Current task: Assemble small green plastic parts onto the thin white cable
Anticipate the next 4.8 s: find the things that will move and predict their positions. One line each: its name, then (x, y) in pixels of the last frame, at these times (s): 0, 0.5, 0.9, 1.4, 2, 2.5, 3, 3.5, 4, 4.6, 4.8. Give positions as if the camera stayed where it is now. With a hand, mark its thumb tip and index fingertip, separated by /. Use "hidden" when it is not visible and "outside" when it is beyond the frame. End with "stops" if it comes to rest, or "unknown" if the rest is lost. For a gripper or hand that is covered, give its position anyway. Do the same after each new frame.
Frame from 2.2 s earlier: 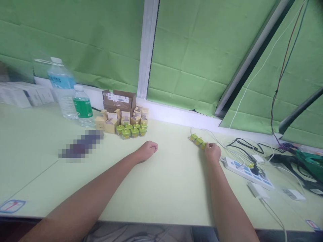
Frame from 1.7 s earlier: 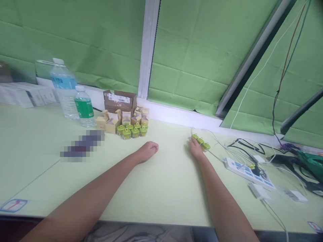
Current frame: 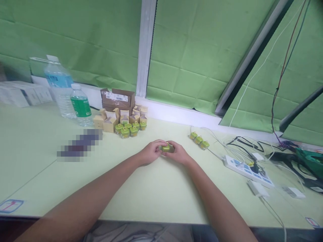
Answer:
green plastic lid: (166, 147) (160, 140) (163, 143) (162, 145) (158, 145) (158, 145) (159, 143) hidden hidden hidden hidden
small clear plastic cup: (166, 151) (170, 144) hidden hidden hidden hidden hidden hidden hidden (172, 143) (172, 143)
left hand: (160, 152)/(168, 147) (160, 142)/(162, 137) (162, 140)/(161, 140) (165, 148)/(164, 142) (161, 147)/(162, 143) (158, 148)/(162, 146) (157, 146)/(163, 144) (158, 147)/(162, 147) (159, 149)/(161, 151) (158, 148)/(163, 147) (158, 148)/(164, 147)
right hand: (164, 153)/(165, 144) (170, 147)/(173, 136) (161, 148)/(161, 142) (165, 150)/(161, 140) (165, 150)/(161, 147) (162, 152)/(157, 147) (162, 150)/(157, 144) stops

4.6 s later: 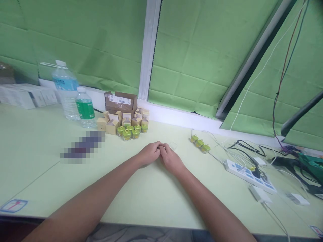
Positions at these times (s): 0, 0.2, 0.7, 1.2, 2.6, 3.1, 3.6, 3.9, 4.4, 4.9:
small white plastic insert: hidden hidden hidden (163, 147) (167, 150) (166, 152) (168, 149) (169, 151) (169, 153) (167, 154)
left hand: (159, 151)/(165, 150) (159, 150)/(165, 150) (159, 150)/(164, 150) (165, 155)/(167, 148) (161, 150)/(160, 145) (162, 151)/(161, 146) (165, 152)/(166, 146) (162, 153)/(168, 143) (158, 151)/(165, 149) (158, 153)/(162, 156)
right hand: (162, 154)/(158, 148) (161, 154)/(158, 148) (161, 153)/(159, 145) (163, 148)/(163, 147) (167, 152)/(166, 149) (165, 155)/(167, 153) (167, 148)/(164, 147) (163, 151)/(159, 151) (166, 152)/(165, 153) (163, 153)/(161, 153)

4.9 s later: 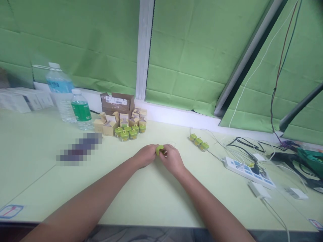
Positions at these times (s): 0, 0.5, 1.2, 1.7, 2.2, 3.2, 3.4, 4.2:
left hand: (156, 153)/(160, 155) (156, 154)/(158, 157) (161, 145)/(162, 146) (162, 147)/(162, 148) (163, 146)/(163, 147) (163, 147)/(163, 148) (163, 145)/(163, 148) (159, 139)/(162, 145)
right hand: (161, 153)/(159, 152) (162, 153)/(160, 154) (165, 149)/(163, 151) (164, 150)/(163, 152) (164, 148)/(163, 150) (163, 147)/(163, 149) (165, 147)/(164, 149) (167, 147)/(167, 149)

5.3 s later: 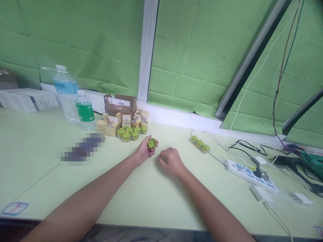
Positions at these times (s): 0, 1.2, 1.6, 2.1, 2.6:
right hand: (160, 158)/(159, 160) (168, 150)/(171, 146) (170, 150)/(176, 156) (167, 158)/(165, 160) (166, 155)/(164, 156)

